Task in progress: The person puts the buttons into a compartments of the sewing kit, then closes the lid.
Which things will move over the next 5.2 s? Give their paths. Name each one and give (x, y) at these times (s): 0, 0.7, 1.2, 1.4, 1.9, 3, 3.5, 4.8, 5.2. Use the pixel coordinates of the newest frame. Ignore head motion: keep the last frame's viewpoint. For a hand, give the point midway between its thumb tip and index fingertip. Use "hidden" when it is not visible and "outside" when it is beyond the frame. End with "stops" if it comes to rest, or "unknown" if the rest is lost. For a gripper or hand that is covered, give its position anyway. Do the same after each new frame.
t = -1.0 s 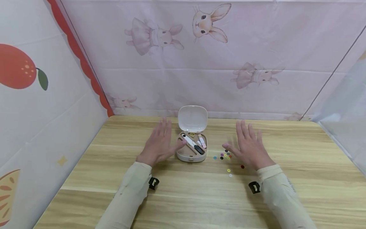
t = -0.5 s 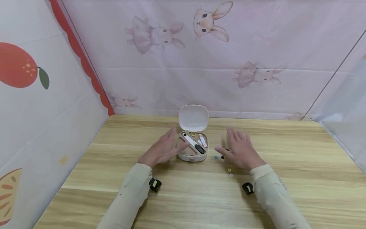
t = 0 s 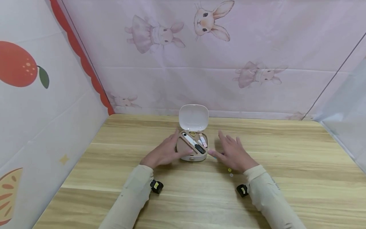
left hand: (183, 137) (188, 143) stops
right hand: (211, 140) (205, 144) (205, 146) (205, 146) (206, 147) (206, 148) (215, 138) (226, 147) (225, 148)

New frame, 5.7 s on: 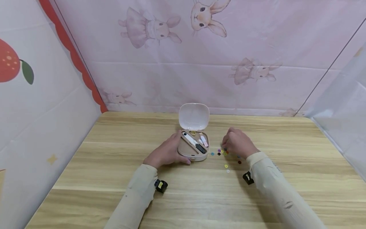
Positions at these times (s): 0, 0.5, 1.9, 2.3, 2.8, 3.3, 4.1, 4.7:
dark purple button: (223, 146) (223, 146) (223, 145) (218, 141) (209, 139) (197, 145) (192, 152) (191, 152)
right hand: (220, 146) (221, 147) (223, 146) (216, 142) (207, 140) (195, 145) (190, 152) (190, 152)

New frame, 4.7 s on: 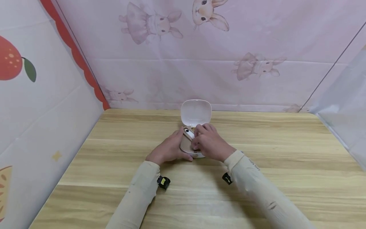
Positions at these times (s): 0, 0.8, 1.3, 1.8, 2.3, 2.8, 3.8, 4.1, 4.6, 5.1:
right hand: (192, 149) (191, 149) (196, 139) (213, 136) (222, 139) (227, 147) stops

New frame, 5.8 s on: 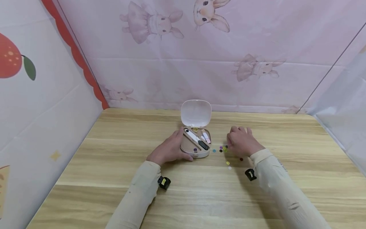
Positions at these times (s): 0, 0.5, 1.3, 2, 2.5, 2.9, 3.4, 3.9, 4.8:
red button: (228, 147) (215, 140) (200, 141) (197, 148) (197, 149) (197, 148) hidden hidden (198, 149)
right hand: (229, 146) (214, 140) (200, 141) (197, 148) (199, 148) (197, 149) (197, 149) (196, 148) (206, 140)

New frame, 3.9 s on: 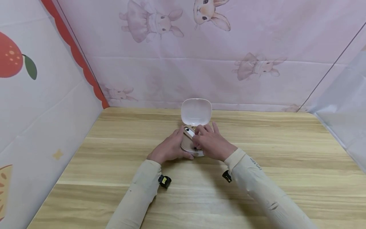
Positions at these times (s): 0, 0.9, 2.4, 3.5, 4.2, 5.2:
blue button: hidden hidden (241, 152) (238, 151) (236, 150) (233, 148)
right hand: (196, 148) (206, 140) (240, 151) (236, 150) (235, 150) (233, 148)

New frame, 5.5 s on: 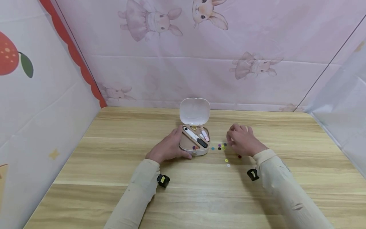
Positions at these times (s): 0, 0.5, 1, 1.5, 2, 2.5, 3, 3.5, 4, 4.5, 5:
blue button: (229, 144) (218, 139) (204, 140) (194, 144) (191, 146) stops
right hand: (228, 144) (218, 140) (204, 141) (194, 144) (191, 146) (190, 146) (189, 146) (189, 147) (190, 146) stops

